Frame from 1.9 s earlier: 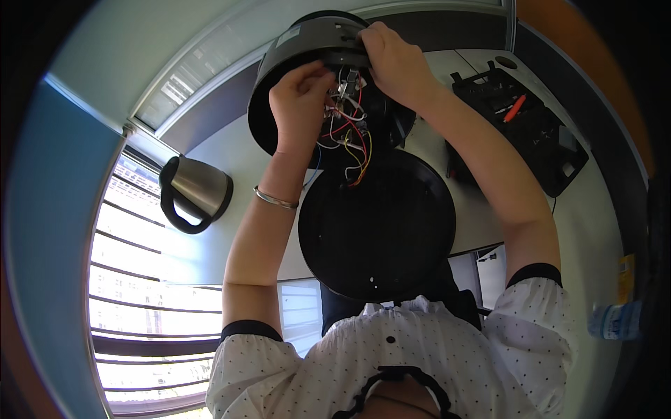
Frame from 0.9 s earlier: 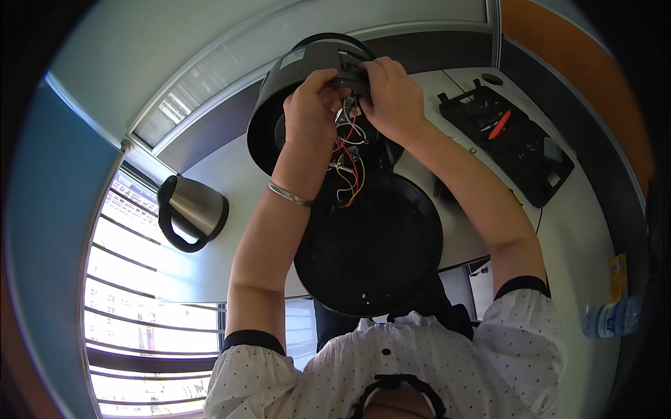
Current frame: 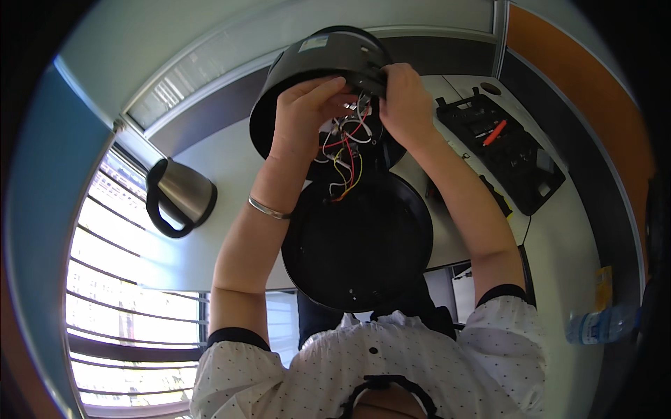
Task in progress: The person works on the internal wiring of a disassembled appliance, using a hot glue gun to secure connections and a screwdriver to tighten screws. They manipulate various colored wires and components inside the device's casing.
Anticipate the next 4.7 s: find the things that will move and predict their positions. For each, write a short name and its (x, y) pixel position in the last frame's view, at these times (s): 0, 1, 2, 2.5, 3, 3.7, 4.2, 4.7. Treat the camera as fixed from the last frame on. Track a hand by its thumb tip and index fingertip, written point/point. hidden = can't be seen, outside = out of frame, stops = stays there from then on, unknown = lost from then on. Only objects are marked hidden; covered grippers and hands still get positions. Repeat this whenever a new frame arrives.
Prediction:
left hand: (339, 80)/(342, 80) (360, 155)/(361, 136) (349, 115)/(332, 70) (327, 122)/(316, 68) (332, 123)/(314, 64) (311, 118)/(327, 70) (323, 118)/(329, 70) (328, 116)/(323, 71)
right hand: (382, 94)/(382, 70) (398, 94)/(397, 71) (402, 92)/(400, 72) (402, 89)/(403, 73) stops

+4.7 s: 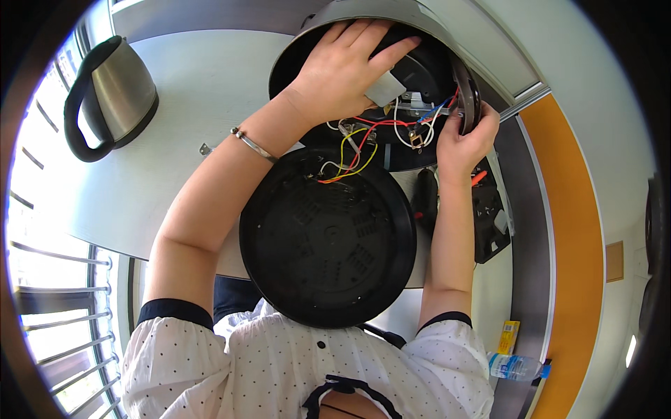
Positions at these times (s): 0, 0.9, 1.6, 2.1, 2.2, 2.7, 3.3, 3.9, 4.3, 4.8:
left hand: (367, 84)/(418, 43) (371, 84)/(414, 45) (376, 91)/(422, 54) (354, 77)/(418, 76) (354, 75)/(418, 75) (355, 75)/(417, 73) (352, 75)/(416, 74) (353, 76)/(416, 74) (359, 79)/(420, 70) (363, 78)/(419, 70)

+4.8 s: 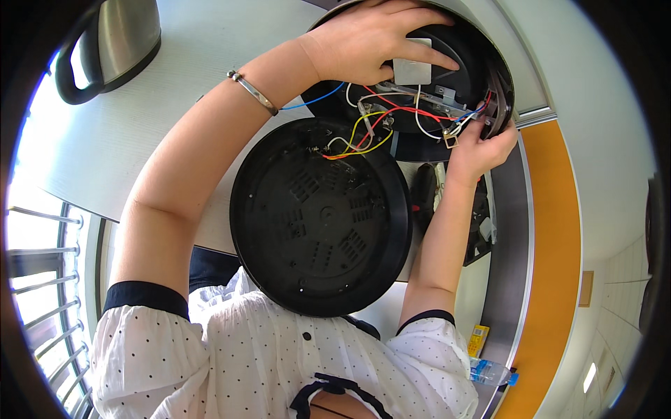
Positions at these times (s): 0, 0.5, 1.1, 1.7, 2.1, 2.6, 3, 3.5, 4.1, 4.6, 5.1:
gray rice cooker body with exposed wiring: (409, 69) (409, 72) (409, 72) (410, 71) (412, 68) (412, 63) (419, 66) (438, 80) (442, 88) stops
left hand: (396, 60)/(457, 67) (393, 59)/(456, 67) (396, 58)/(458, 65) (388, 65)/(458, 68) (389, 75)/(451, 70) (395, 77)/(430, 67) (401, 83)/(430, 70) (402, 88)/(459, 73) (411, 97)/(469, 70) (426, 102)/(466, 69) (428, 101)/(461, 67)
right hand: (481, 111)/(500, 113) (480, 114)/(498, 112) (479, 113)/(497, 113) (477, 113)/(496, 112) (474, 115)/(496, 113) (471, 114)/(495, 110) (467, 116)/(495, 111) (461, 107)/(489, 105) (468, 101)/(477, 110) (467, 101)/(484, 101) (463, 98)/(483, 101)

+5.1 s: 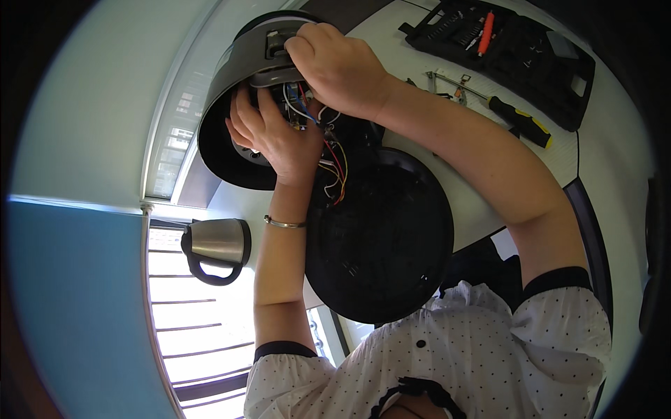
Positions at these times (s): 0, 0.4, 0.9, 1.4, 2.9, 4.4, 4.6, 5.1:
gray rice cooker body with exposed wiring: (289, 101) (289, 103) (287, 101) (288, 102) (283, 102) (281, 116) stops
left hand: (316, 99)/(264, 83) (317, 99)/(273, 83) (310, 114)/(275, 83) (286, 113)/(257, 88) (286, 114)/(259, 87) (280, 180)/(254, 159) (285, 207)/(261, 189) (294, 264)/(271, 259)
right hand: (308, 66)/(300, 51) (309, 65)/(298, 50) (307, 64)/(294, 47) (306, 66)/(294, 45) (339, 81)/(320, 46) (370, 78)/(357, 40) (350, 214)/(296, 204) outside

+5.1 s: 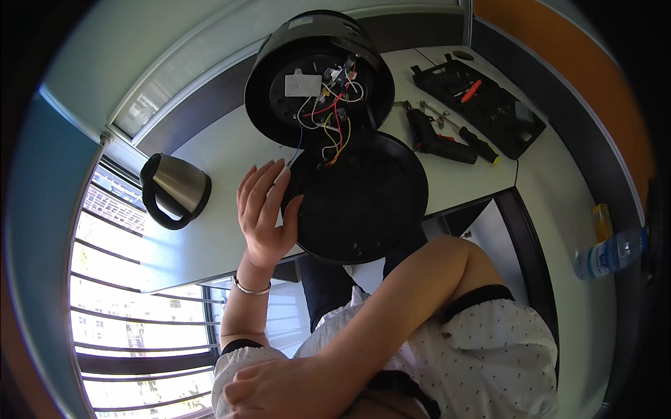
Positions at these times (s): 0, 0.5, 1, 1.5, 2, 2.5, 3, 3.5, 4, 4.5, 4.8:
small flat metal bracket: (442, 118) (442, 118) (442, 118) (442, 118) (442, 118) (444, 120) (446, 121) (435, 111) (326, 203) (310, 212) (308, 214)
left hand: (293, 191)/(288, 168) (294, 215)/(286, 194) (324, 219)/(323, 197) (324, 215)/(325, 197) (322, 195)/(316, 164) (336, 252)/(309, 87) (274, 232)/(230, 123) (320, 202)/(317, 168) (334, 211)/(331, 183) (309, 219)/(309, 205) (308, 217)/(312, 207)
right hand: outside outside outside/(282, 416) (462, 102)/(461, 99) (442, 108)/(438, 104) (450, 115)/(446, 110) (457, 124)/(448, 119) (442, 114)/(440, 113) (349, 196)/(345, 202) (336, 219)/(320, 200) (330, 214)/(319, 204)

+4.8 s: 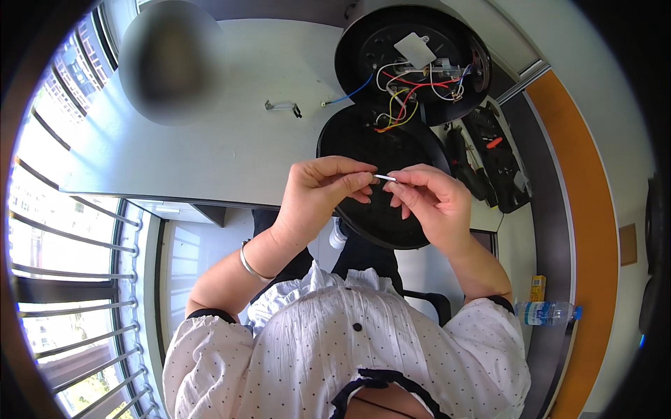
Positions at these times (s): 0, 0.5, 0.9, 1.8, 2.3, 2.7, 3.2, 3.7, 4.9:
small flat metal bracket: (385, 178) (379, 172) (387, 163) (391, 164) (396, 158) (416, 143) (426, 127) (428, 125) (439, 83)
left hand: (366, 177)/(373, 169) (364, 183)/(370, 170) (371, 171)/(376, 162) (378, 172)/(383, 152) (379, 164)/(383, 149) (398, 146)/(401, 132) (405, 130)/(409, 120) (410, 128)/(412, 119) (420, 93)/(422, 83)
right hand: (398, 188)/(391, 172) (392, 178)/(389, 169) (397, 171)/(396, 161) (402, 178)/(407, 170) (405, 169)/(414, 165) (422, 156)/(432, 154) (431, 140)/(441, 136) (434, 137)/(444, 132) (447, 91)/(456, 93)

